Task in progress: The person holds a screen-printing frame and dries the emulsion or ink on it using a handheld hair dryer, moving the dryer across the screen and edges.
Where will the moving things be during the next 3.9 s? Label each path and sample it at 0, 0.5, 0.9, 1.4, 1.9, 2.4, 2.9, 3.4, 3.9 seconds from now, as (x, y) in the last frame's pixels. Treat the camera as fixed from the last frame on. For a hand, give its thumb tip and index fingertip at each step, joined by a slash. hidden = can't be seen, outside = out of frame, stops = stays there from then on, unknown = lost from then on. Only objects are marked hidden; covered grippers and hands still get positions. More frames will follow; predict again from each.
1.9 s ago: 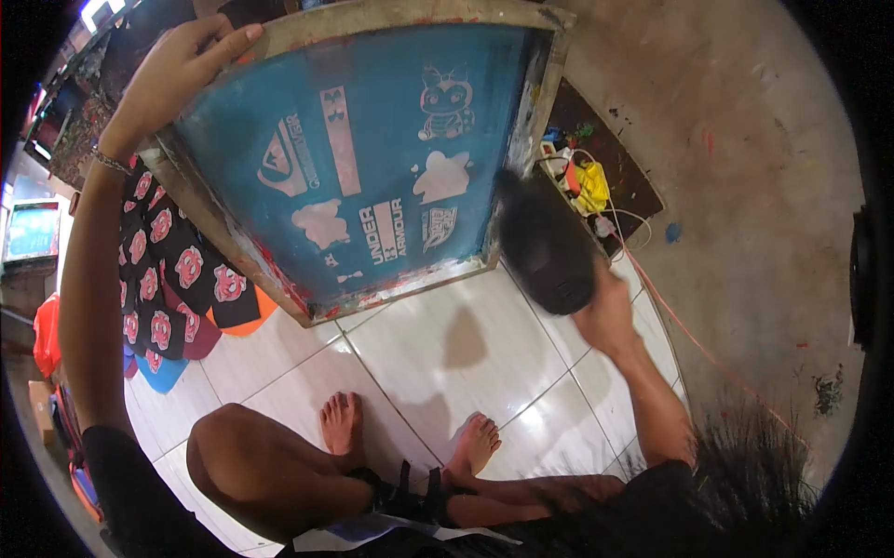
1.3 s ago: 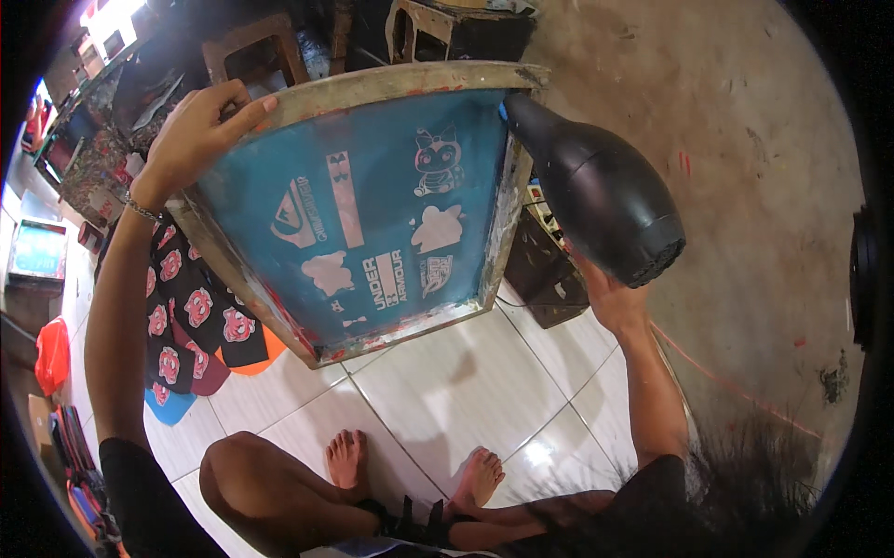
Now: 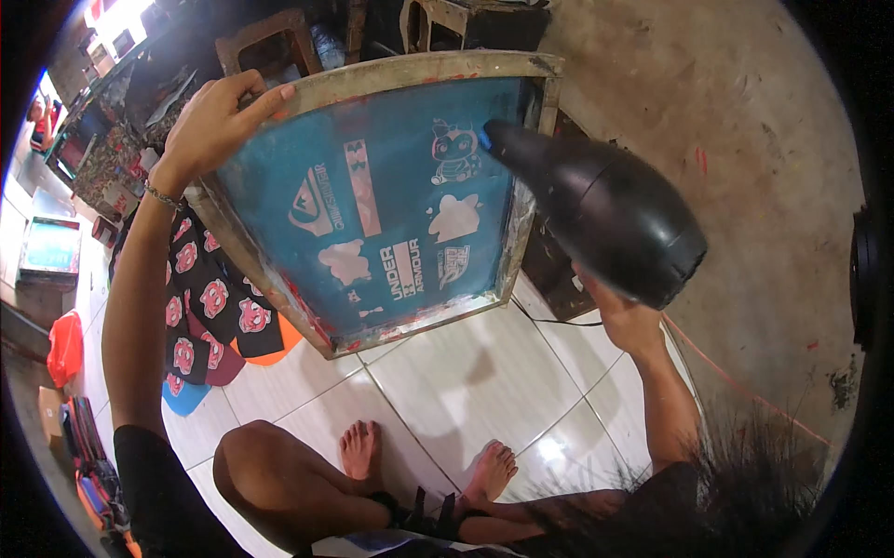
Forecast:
black hair dryer: (608, 216) (583, 231) (580, 239) (583, 225) (584, 225) (599, 218) (547, 265) (562, 254) (583, 213)
right hand: (578, 287)/(582, 259) (583, 289)/(582, 255) (578, 295)/(582, 262) (567, 290)/(573, 252) (567, 282)/(574, 254) (574, 289)/(577, 259) (559, 305)/(558, 274) (563, 305)/(571, 265) (570, 270)/(576, 240)

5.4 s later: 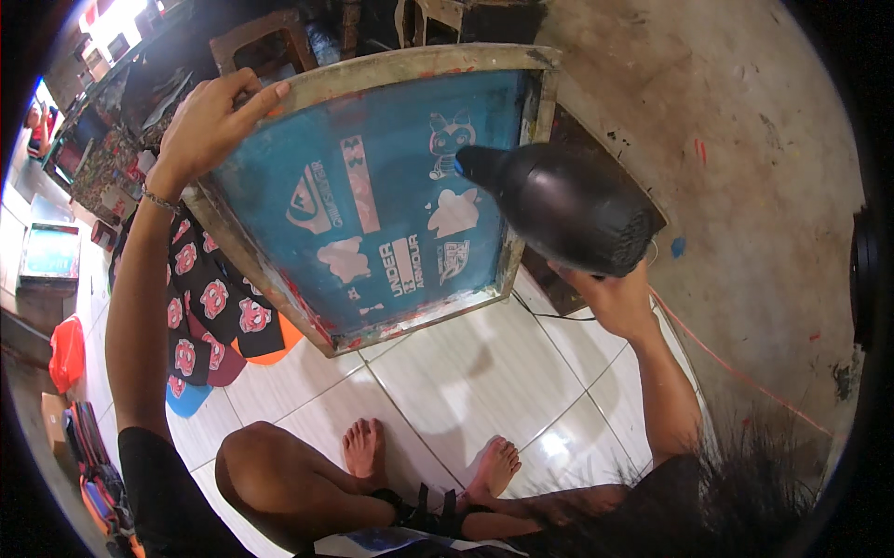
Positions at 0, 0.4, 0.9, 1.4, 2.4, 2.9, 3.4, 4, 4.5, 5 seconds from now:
black hair dryer: (566, 206) (579, 195) (630, 179) (589, 193) (549, 209) (549, 201) (537, 248) (562, 200) (555, 199) (598, 166)
right hand: (559, 266)/(563, 231) (570, 258)/(575, 223) (592, 248)/(598, 224) (581, 257)/(588, 224) (547, 269)/(552, 234) (540, 273)/(544, 238) (546, 299)/(549, 271) (556, 269)/(557, 241) (554, 265)/(561, 232) (578, 237)/(588, 208)

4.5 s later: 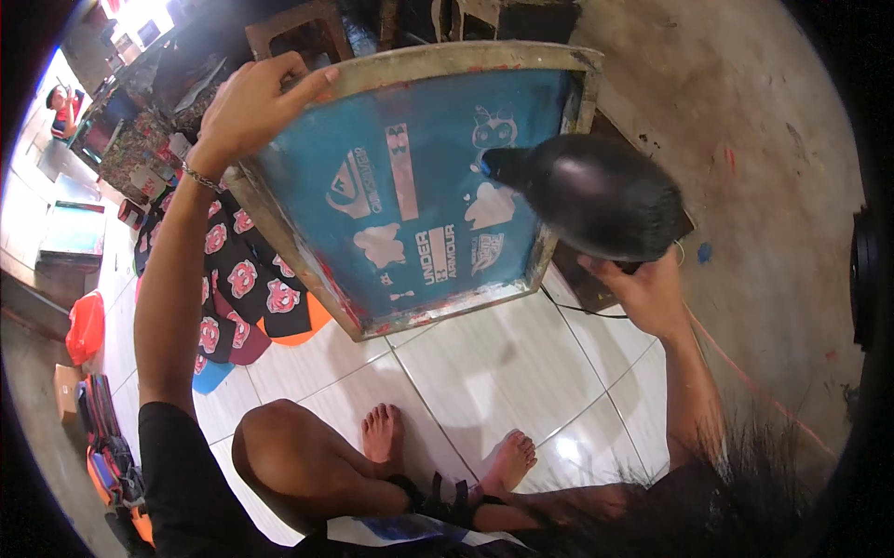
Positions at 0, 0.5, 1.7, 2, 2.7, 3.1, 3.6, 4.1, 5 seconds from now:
black hair dryer: (594, 195) (635, 166) (602, 206) (633, 176) (624, 176) (605, 194) (617, 181) (633, 148) (643, 148)
right hand: (589, 258)/(597, 227) (614, 233)/(624, 207) (605, 263)/(612, 240) (617, 249)/(625, 236) (616, 243)/(625, 225) (601, 261)/(610, 237) (609, 243)/(614, 217) (602, 217)/(612, 195) (615, 217)/(621, 193)

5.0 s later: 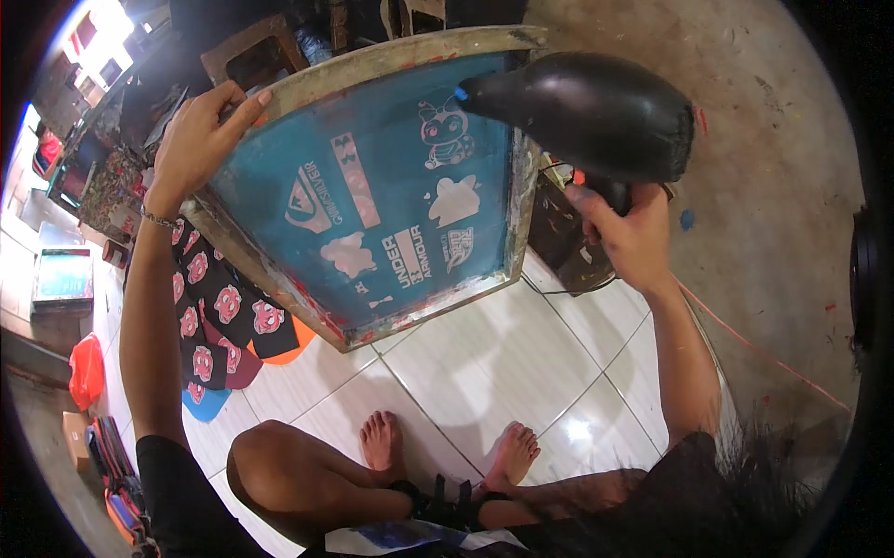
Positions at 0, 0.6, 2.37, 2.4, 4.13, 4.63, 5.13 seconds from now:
wooden screen-printing frame with blue mesh: (387, 191) (385, 192) (385, 192) (384, 192) (391, 223) (373, 240) (367, 242)
left hand: (261, 95)/(238, 119) (258, 96)/(237, 120) (260, 96)/(236, 121) (260, 97)/(236, 122) (346, 77)/(324, 63) (324, 104)/(293, 112) (318, 108)/(286, 118)
right hand: (573, 196)/(578, 169) (570, 213)/(579, 186) (567, 203)/(573, 161) (567, 204)/(571, 162) (569, 212)/(585, 189) unknown

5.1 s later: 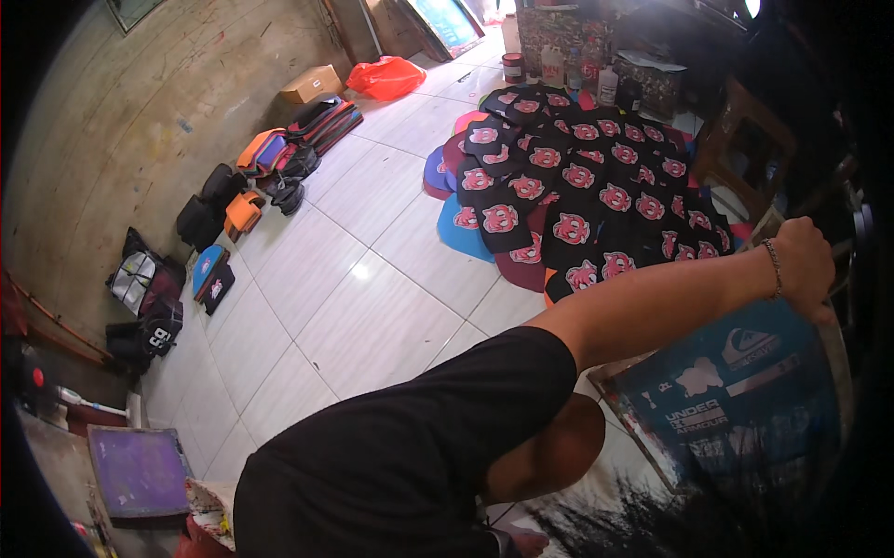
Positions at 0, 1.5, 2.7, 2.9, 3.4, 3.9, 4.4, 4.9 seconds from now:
wooden screen-printing frame with blue mesh: (733, 398) (767, 407) (758, 400) (762, 406) (763, 408) (764, 404) (772, 412) (767, 405)
left hand: (820, 325)/(801, 282) (826, 280)/(804, 248) (823, 270)/(800, 241) (826, 276)/(804, 248) (827, 280)/(805, 251) (825, 278)/(805, 245) (826, 301)/(818, 263) (825, 362)/(838, 314)

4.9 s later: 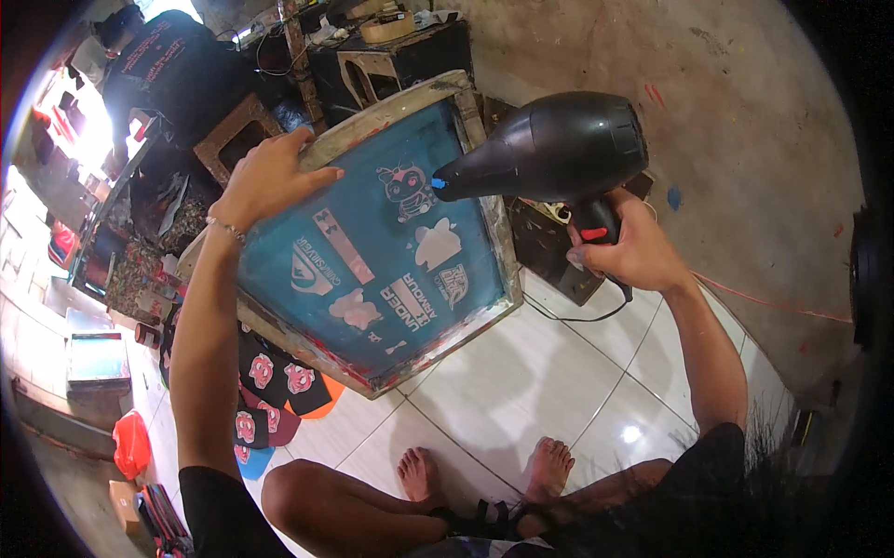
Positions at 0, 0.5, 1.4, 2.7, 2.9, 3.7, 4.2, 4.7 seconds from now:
wooden screen-printing frame with blue mesh: (374, 251) (381, 241) (294, 272) (288, 271) (287, 269) (288, 273) (281, 278) (275, 282)
black hair dryer: (559, 148) (621, 108) (609, 114) (503, 209) (515, 206) (516, 218) (507, 232) (480, 248)
left hand: (334, 175)/(308, 146) (325, 162)/(313, 130) (215, 164)/(227, 131) (254, 182)/(259, 145) (251, 184)/(262, 146) (249, 186)/(256, 149) (240, 190)/(247, 153) (245, 187)/(256, 153)
right hand: (577, 249)/(574, 209) (613, 190)/(620, 171) (628, 216)/(619, 179) (525, 315)/(511, 268) (529, 306)/(522, 266) (528, 321)/(516, 284) (534, 328)/(516, 282) (518, 334)/(497, 266)

